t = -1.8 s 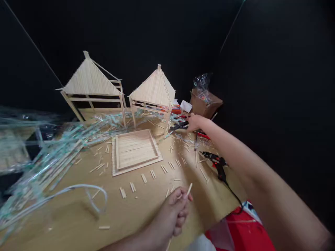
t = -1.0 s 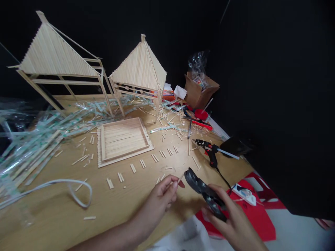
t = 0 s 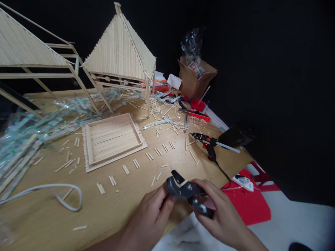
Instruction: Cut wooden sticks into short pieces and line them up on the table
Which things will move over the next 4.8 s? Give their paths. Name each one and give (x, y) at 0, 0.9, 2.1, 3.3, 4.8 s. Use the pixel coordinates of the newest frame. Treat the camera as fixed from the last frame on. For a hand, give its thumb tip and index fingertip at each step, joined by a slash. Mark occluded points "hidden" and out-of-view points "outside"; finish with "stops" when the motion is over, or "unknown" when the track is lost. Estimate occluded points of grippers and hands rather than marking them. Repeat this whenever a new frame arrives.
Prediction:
black hand cutter: (188, 192) (190, 193) (185, 192) (172, 154) (92, 177)
long wooden stick: (174, 195) (173, 197) hidden (182, 208) (45, 242)
right hand: (202, 213)/(192, 184) (198, 211)/(191, 188) (190, 201)/(193, 203) (169, 172)/(174, 164) (107, 193)/(101, 181)

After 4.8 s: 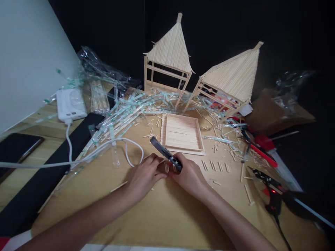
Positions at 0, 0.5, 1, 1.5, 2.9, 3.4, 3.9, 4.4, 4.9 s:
black hand cutter: (166, 154) (167, 154) (167, 154) (170, 152) (177, 153) (194, 157) (190, 162) (202, 165) (206, 174)
long wooden stick: (133, 180) (133, 180) (133, 180) hidden hidden (153, 201) (155, 203) (149, 211) (143, 215)
short wooden stick piece: hidden hidden hidden hidden hidden (173, 168) (171, 171) (174, 176) (175, 188)
left hand: (164, 173)/(165, 161) (164, 172)/(164, 160) (165, 172)/(164, 161) (161, 162)/(161, 157) (164, 165)/(166, 159) (171, 173)/(172, 171) (171, 172)/(170, 177) (172, 176)/(173, 182) (173, 189)/(175, 200)
right hand: (173, 173)/(172, 161) (171, 172)/(172, 161) (171, 172)/(172, 162) (172, 172)/(174, 161) (174, 172)/(177, 163) (174, 174)/(182, 165) (173, 175)/(178, 167) (181, 176)/(184, 169) (179, 188)/(182, 184)

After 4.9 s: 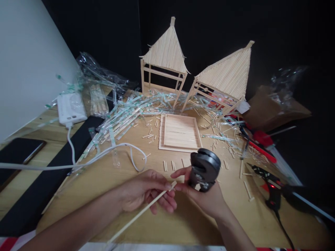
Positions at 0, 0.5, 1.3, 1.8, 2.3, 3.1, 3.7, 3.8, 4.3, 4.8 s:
black hand cutter: (203, 170) (212, 169) (195, 164) (190, 185) (181, 186) (207, 223) (236, 236) (237, 236) (230, 171) (234, 167)
long wooden stick: (142, 211) (126, 200) (147, 144) (174, 142) (186, 165) (216, 184) (230, 190) (224, 176) stops
short wooden stick piece: (173, 185) (172, 181) (167, 171) hidden hidden hidden hidden hidden (215, 185) (210, 180)
left hand: (172, 186)/(173, 196) (171, 176)/(174, 189) (168, 172)/(171, 170) (162, 172)/(167, 172) (159, 180)/(167, 186) (199, 217)/(199, 223) (240, 231)/(229, 238) (243, 232)/(229, 234) (222, 188)/(214, 188) (215, 183)/(211, 183)
right hand: (177, 184)/(180, 180) (179, 182)/(189, 182) (173, 174)/(180, 171) (205, 204)/(200, 181) (194, 204)/(193, 183) (213, 244)/(209, 222) (242, 248)/(237, 250) (245, 250)/(239, 250) (238, 184)/(233, 180) (225, 182)/(224, 176)

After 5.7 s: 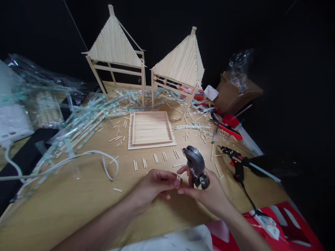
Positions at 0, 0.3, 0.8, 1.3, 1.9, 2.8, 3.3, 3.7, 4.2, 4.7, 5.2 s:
black hand cutter: (196, 167) (197, 175) (200, 178) (195, 194) (191, 201) (197, 208) (204, 227) (198, 191) (193, 156) (196, 159) (193, 178)
short wooden stick piece: (178, 178) (178, 179) (178, 178) (175, 178) (178, 180) hidden hidden hidden (177, 175) (173, 170) (175, 174)
left hand: (181, 183)/(182, 185) (180, 180)/(182, 183) (181, 182)/(181, 187) (169, 181)/(177, 178) (169, 193)/(182, 196) (179, 204)/(187, 216) (188, 225)/(192, 233) (200, 232)/(199, 238) (179, 178)/(180, 180) (175, 171)/(176, 173) (183, 188)/(185, 190)
right hand: (179, 190)/(181, 174) (181, 188)/(184, 174) (182, 187)/(183, 175) (207, 204)/(201, 183) (202, 211)/(203, 193) (207, 219)/(205, 208) (206, 241)/(207, 230) unknown

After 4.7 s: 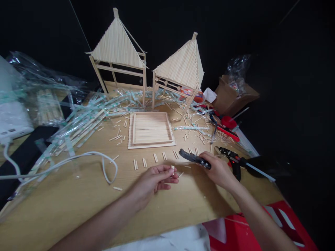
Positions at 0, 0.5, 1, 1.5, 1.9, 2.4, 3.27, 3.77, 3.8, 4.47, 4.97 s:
black hand cutter: (195, 159) (192, 177) (189, 175) (270, 183) (221, 176) (253, 207) (197, 208) (208, 247) (211, 250) (217, 222) (200, 162)
long wooden stick: (187, 164) (191, 165) (196, 165) (200, 166) (198, 174) (199, 174) (226, 239) (221, 219) (221, 219) (201, 172) (206, 177)
short wooden stick piece: (173, 169) (175, 173) (178, 177) (180, 181) (184, 188) (181, 184) hidden hidden hidden hidden (188, 178)
left hand: (175, 169)/(176, 172) (183, 187)/(185, 189) (185, 191)/(182, 192) (185, 186)/(182, 186) (187, 192)/(189, 193) (181, 186)/(185, 188) (183, 205)/(190, 219) outside outside (214, 215)/(210, 224) (192, 180)/(189, 183)
right hand: (206, 164)/(199, 162) (213, 167)/(201, 170) (210, 163)/(200, 165) (233, 191)/(239, 184) (194, 182)/(202, 181) (220, 196)/(222, 188) (210, 201)/(203, 186) outside/(214, 244) outside (213, 231)/(211, 236) (210, 171)/(207, 168)

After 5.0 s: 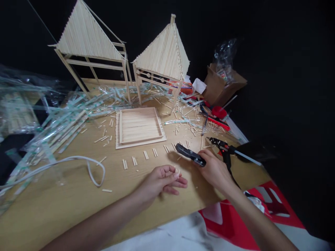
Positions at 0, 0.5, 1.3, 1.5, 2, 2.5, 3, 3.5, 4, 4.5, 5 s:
black hand cutter: (191, 155) (208, 168) (185, 174) (185, 176) (191, 167) (179, 214) (169, 210) (170, 212) (210, 194) (196, 196) (195, 198)
long wooden stick: (195, 169) (201, 174) hidden hidden hidden (182, 157) (182, 157) (181, 158) (190, 172) (204, 205) (203, 203)
left hand: (180, 174)/(178, 177) (179, 173)/(180, 175) (184, 188)/(185, 186) (185, 193)/(185, 190) (182, 184)/(184, 184) (182, 182)/(185, 180) (181, 184)/(184, 181) (181, 182)/(184, 182) (181, 179)/(183, 180) (184, 194)/(192, 205) (183, 205)/(190, 213)
right hand: (201, 162)/(197, 160) (214, 171)/(206, 168) (206, 168)/(196, 169) (206, 169)/(196, 170) (207, 174)/(194, 167) (191, 188)/(185, 186) (186, 191)/(179, 185) (187, 190)/(179, 187) (221, 197)/(214, 182) (207, 189)/(202, 177) (204, 194)/(203, 187)

